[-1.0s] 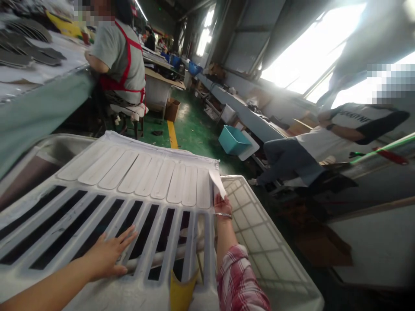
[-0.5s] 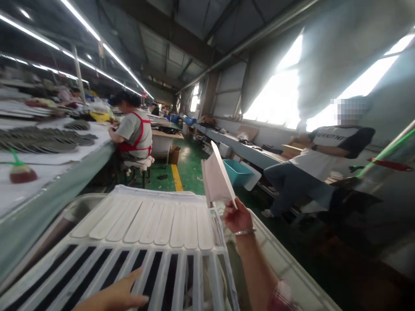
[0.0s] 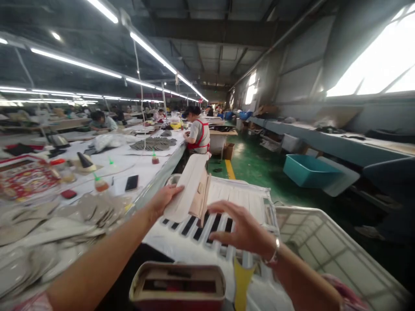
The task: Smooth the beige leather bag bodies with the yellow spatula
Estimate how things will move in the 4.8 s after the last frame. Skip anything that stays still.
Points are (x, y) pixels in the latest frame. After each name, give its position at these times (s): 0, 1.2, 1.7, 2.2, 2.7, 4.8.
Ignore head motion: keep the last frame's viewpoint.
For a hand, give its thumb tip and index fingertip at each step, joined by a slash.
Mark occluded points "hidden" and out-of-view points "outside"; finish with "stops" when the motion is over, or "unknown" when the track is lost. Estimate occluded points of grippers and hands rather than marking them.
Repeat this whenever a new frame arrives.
pale beige bag insert with oblong base: (191, 190) (165, 255) (163, 270) (164, 272) (163, 272) (182, 282)
beige leather bag body: (178, 287) (172, 309) (170, 310) (169, 303) (167, 304) (178, 304)
left hand: (186, 186)/(189, 187) (139, 289)/(144, 269) (134, 283)/(136, 272) (129, 286)/(136, 264) (131, 284)/(137, 262) outside/(182, 287)
right hand: (209, 236)/(205, 209) (192, 275)/(189, 245) (183, 302)/(181, 252) (185, 286)/(177, 253) (183, 294)/(174, 261) (220, 291)/(209, 279)

